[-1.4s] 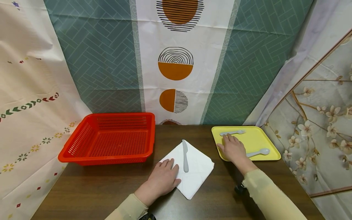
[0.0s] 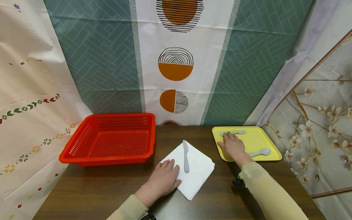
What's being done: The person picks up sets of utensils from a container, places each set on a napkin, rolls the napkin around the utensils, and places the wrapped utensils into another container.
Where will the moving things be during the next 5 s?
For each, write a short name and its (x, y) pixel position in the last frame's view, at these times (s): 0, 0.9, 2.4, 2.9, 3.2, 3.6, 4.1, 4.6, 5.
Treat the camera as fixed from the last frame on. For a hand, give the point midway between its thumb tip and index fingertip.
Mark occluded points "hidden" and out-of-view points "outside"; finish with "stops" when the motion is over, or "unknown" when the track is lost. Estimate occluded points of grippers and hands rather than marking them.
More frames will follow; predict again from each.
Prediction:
right hand: (220, 138) (220, 138) (221, 145) (227, 144) (231, 142) stops

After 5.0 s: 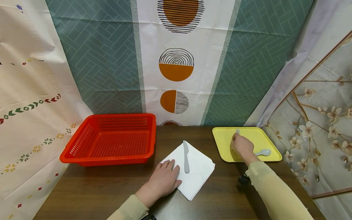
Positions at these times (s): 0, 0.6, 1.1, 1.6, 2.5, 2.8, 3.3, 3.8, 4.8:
gray plastic fork: (236, 137) (234, 138) (234, 138) (232, 138) (226, 139) (224, 140) (219, 144) (214, 148) (203, 152)
right hand: (233, 142) (232, 143) (230, 143) (229, 142) (224, 143) (221, 145) (217, 149) (212, 154) (202, 160)

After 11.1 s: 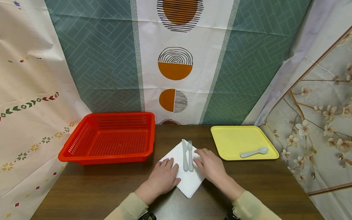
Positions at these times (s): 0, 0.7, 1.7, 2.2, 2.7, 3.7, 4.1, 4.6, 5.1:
right hand: (193, 157) (202, 151) (222, 146) (229, 146) (234, 146) (245, 147) (248, 147) (250, 149) (249, 152)

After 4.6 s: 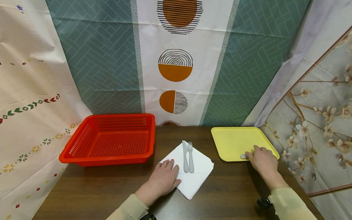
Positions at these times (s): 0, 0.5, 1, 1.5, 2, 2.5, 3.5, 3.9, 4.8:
gray plastic spoon: (255, 154) (255, 154) (255, 154) (254, 154) (254, 153) (253, 153) (249, 149) (247, 148) (241, 146)
right hand: (250, 150) (250, 153) (247, 154) (246, 153) (246, 153) (245, 154) (244, 153) (243, 153) (239, 150)

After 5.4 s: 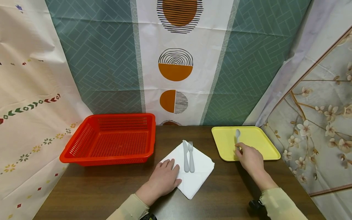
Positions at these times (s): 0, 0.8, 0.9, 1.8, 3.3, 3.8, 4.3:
gray plastic spoon: (238, 144) (230, 144) (229, 144) (220, 146) (201, 154) (198, 156) (197, 157)
right hand: (235, 148) (228, 149) (227, 149) (217, 153) (198, 163) (196, 164) (196, 163)

